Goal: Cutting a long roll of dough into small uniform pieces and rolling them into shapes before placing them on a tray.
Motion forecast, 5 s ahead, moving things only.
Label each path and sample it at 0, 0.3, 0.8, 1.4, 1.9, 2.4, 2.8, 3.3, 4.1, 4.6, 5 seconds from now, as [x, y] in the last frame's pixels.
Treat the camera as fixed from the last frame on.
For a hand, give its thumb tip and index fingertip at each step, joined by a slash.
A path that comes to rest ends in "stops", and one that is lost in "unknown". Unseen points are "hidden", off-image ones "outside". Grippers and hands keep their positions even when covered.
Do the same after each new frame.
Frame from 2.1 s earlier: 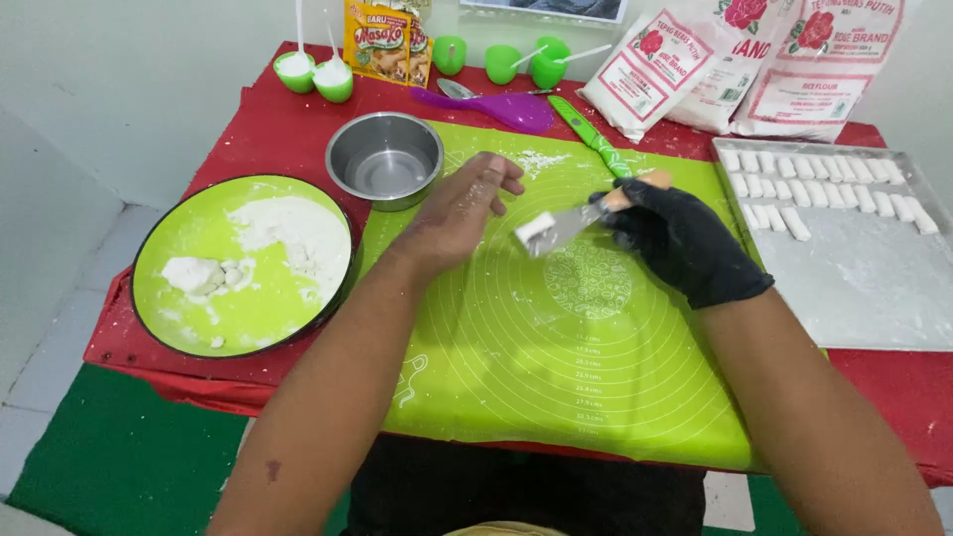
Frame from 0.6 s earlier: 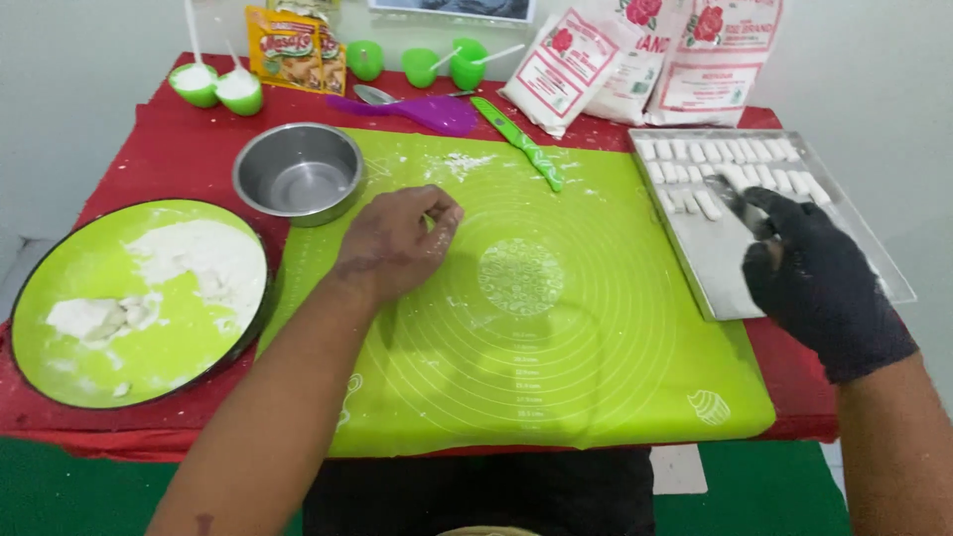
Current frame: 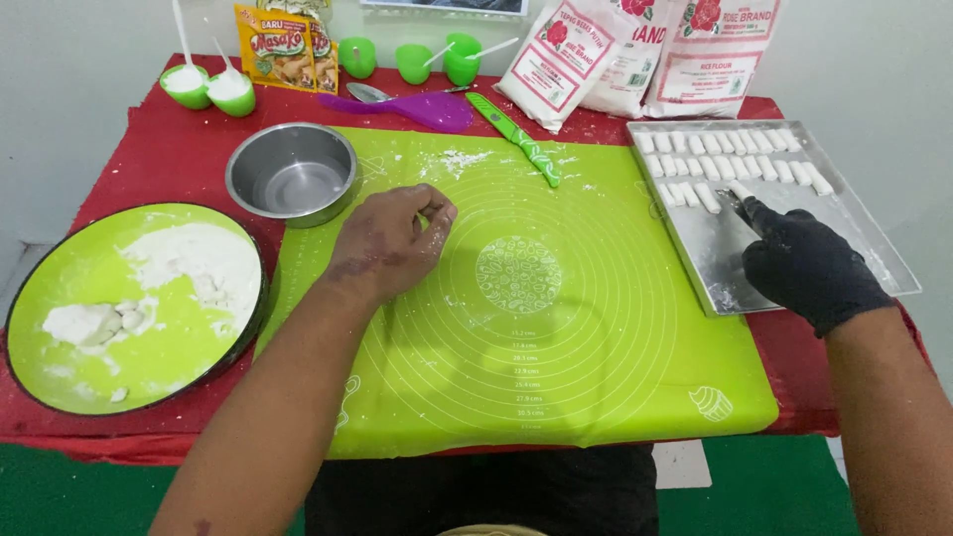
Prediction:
metal scraper with wooden handle: [752, 222] [753, 222] [747, 225] [755, 223] [762, 235] [782, 248] [771, 252] [796, 268] [789, 259] [777, 239] [770, 221]
small white dough stick: [739, 191] [741, 189] [735, 197] [737, 195] [734, 204] [749, 217] [745, 218] [741, 219] [741, 217] [735, 203] [728, 191]
right hand: [758, 247]/[745, 199] [759, 248]/[748, 197] [751, 255]/[741, 199] [764, 255]/[741, 199] [760, 264]/[757, 209] [790, 271]/[770, 239] [776, 270]/[756, 232] [802, 295]/[789, 256] [792, 276]/[787, 275] [784, 254]/[779, 239] [781, 229]/[781, 227]

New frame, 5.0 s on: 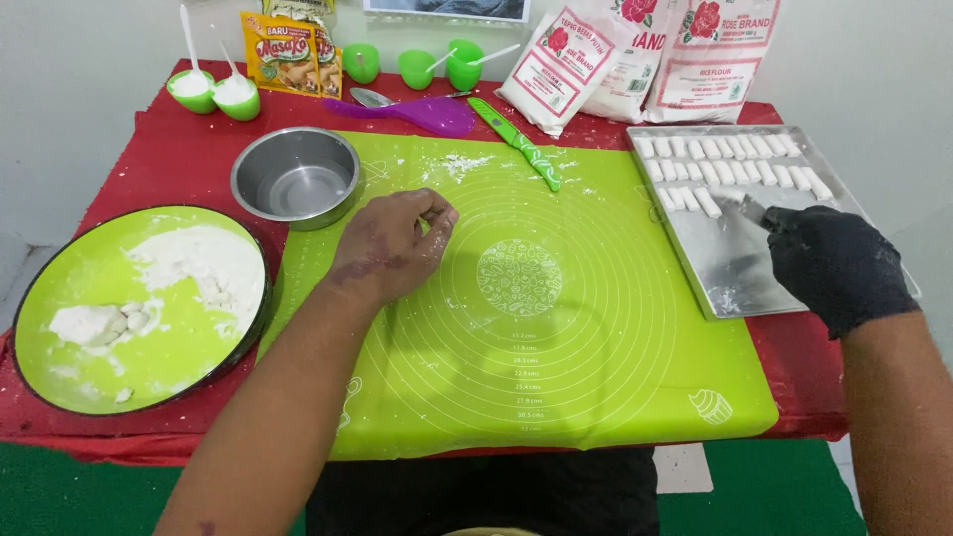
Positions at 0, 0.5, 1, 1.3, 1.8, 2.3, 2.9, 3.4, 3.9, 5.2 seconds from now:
metal scraper with wooden handle: [770, 225] [763, 233] [756, 230] [769, 227] [804, 223] [773, 201] [770, 199] [774, 200] [726, 174] [487, 220]
left hand: [448, 221]/[447, 223] [448, 221]/[447, 223] [449, 220]/[446, 224] [447, 221]/[446, 225] [449, 219]/[448, 223] [449, 221]/[446, 224] [447, 223]/[448, 222] [451, 220]/[446, 224] [448, 209]/[450, 209] [73, 305]/[52, 264]
right hand: [781, 234]/[781, 231] [775, 260]/[745, 221] [756, 254]/[732, 205] [774, 250]/[747, 208] [829, 242]/[798, 222] [745, 222]/[753, 216] [753, 216]/[745, 201] [767, 214]/[750, 207] [726, 201]/[719, 159] [453, 276]/[414, 229]

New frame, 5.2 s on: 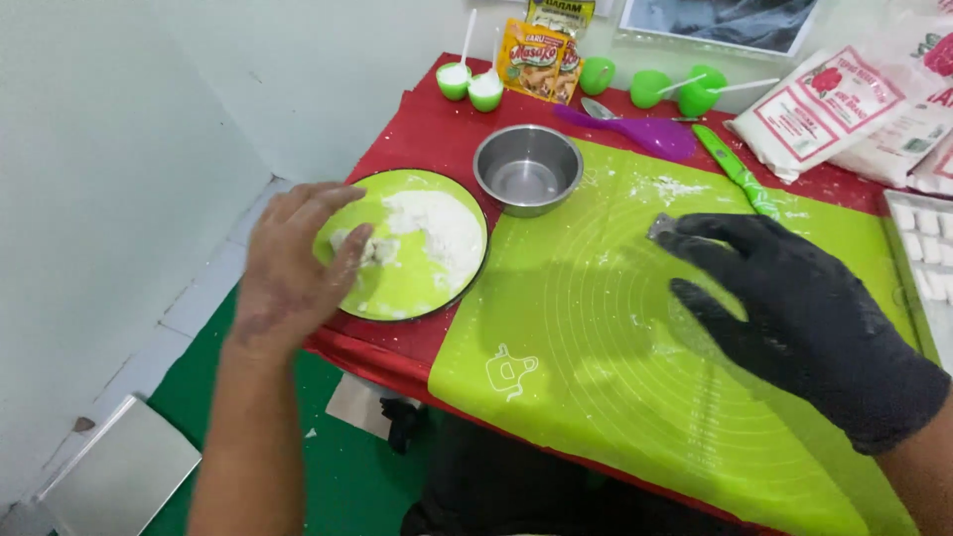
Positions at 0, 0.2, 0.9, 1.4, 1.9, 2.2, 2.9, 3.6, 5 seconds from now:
metal scraper with wooden handle: [712, 247] [729, 260] stops
green plate with flour: [399, 244] [400, 243] [423, 278] [425, 283] [429, 282] [431, 286] stops
white dough lump: [351, 246] [351, 246] [351, 246] [351, 246] [351, 246] [387, 333] [426, 270] hidden [436, 315]
left hand: [366, 227]/[358, 193] [364, 243]/[355, 205] [330, 291]/[330, 233] [389, 230]/[415, 197] [377, 220]/[403, 202] [373, 215]/[407, 201] stops
right hand: [678, 292]/[655, 237] [560, 295]/[532, 263] [520, 259]/[503, 258] [463, 288]/[436, 255] [455, 271]/[433, 266] [389, 353]/[350, 320] [398, 297]/[389, 251] [415, 261]/[411, 245] [443, 355]/[402, 314]

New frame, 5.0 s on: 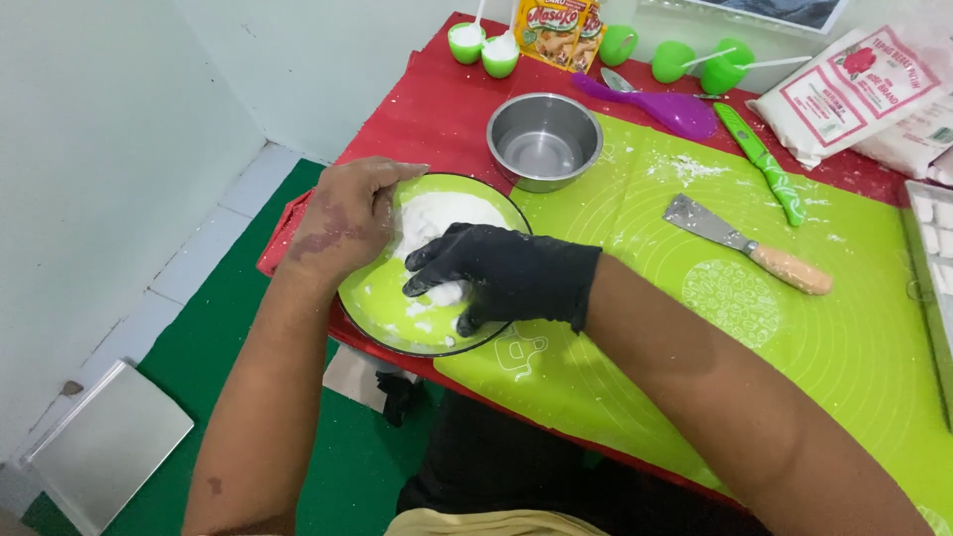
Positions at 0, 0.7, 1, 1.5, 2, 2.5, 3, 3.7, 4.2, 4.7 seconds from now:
green plate with flour: [435, 264] [436, 264] [436, 264] [434, 264] [430, 264] [417, 260] [413, 240] stops
white dough lump: [444, 290] [433, 318] [449, 272] [455, 274] [461, 275] [461, 239] [549, 213] [781, 235] [778, 214] [692, 212]
left hand: [384, 182]/[421, 171] [387, 181]/[423, 170] [388, 185]/[425, 172] [387, 183]/[424, 172] [392, 182]/[424, 169] [373, 182]/[409, 168] [360, 176]/[365, 148] [697, 229]/[725, 204] [750, 159]/[727, 162] [713, 136]/[726, 201]
right hand: [451, 332]/[409, 289] [412, 334]/[402, 316] [416, 270]/[418, 276] [416, 267]/[424, 263] [439, 295]/[440, 285] [415, 249]/[412, 233] [530, 181]/[514, 189] [760, 165]/[743, 189] [811, 138]/[771, 196] [756, 199]/[746, 155]

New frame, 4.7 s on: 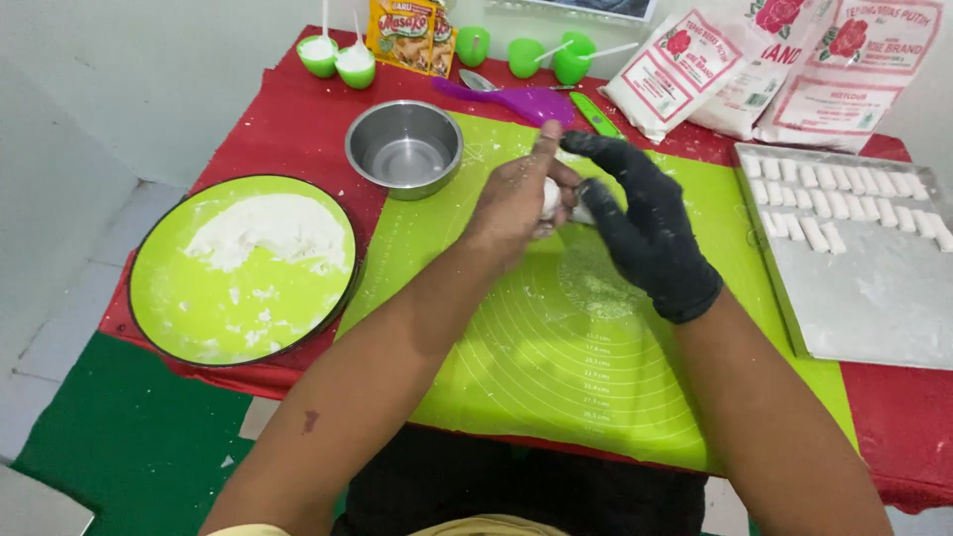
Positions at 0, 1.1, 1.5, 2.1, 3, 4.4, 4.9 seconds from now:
white dough lump: [549, 198] [543, 194] [541, 192] [605, 192] [560, 247] [639, 177] [609, 169]
left hand: [547, 125]/[576, 184] [549, 139]/[593, 149] [539, 125]/[568, 170] [530, 137]/[612, 152] [541, 151]/[594, 153] [534, 130]/[551, 107] [525, 115]/[536, 96]
right hand: [588, 180]/[573, 140] [646, 140]/[616, 185] [597, 168]/[592, 115] [568, 173]/[571, 163] [623, 162]/[591, 122] [624, 143]/[620, 144] [601, 174]/[587, 142]

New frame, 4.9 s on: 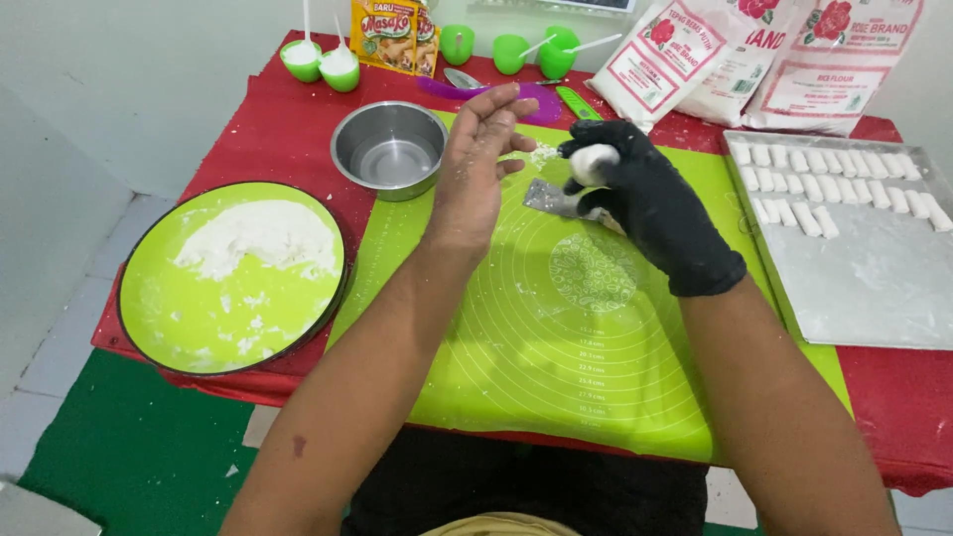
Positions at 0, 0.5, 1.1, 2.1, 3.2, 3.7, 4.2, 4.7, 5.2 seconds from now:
metal scraper with wooden handle: [597, 214] [597, 214] [597, 214] [597, 214] [597, 214] [597, 214] [576, 206] [598, 197] [606, 214]
white dough lump: [594, 162] [581, 163] [571, 168] [580, 170] [588, 162] [596, 172] [539, 221] [544, 236] hidden
white dough portion: hidden hidden hidden [554, 162] [543, 164] [506, 190] hidden hidden hidden
left hand: [507, 111]/[517, 92] [576, 174]/[565, 146] [570, 182]/[559, 152] [571, 170]/[558, 149] [550, 176]/[546, 150] [521, 186]/[509, 184] [495, 217]/[499, 206] [519, 185]/[516, 174] [507, 184]/[515, 176]
right hand: [586, 168]/[571, 136] [565, 181]/[583, 136] [565, 191]/[575, 151] [561, 194]/[575, 142] [570, 177]/[581, 135] [582, 183]/[576, 162] [535, 228]/[525, 201] [539, 246]/[530, 230] [526, 295]/[504, 283]

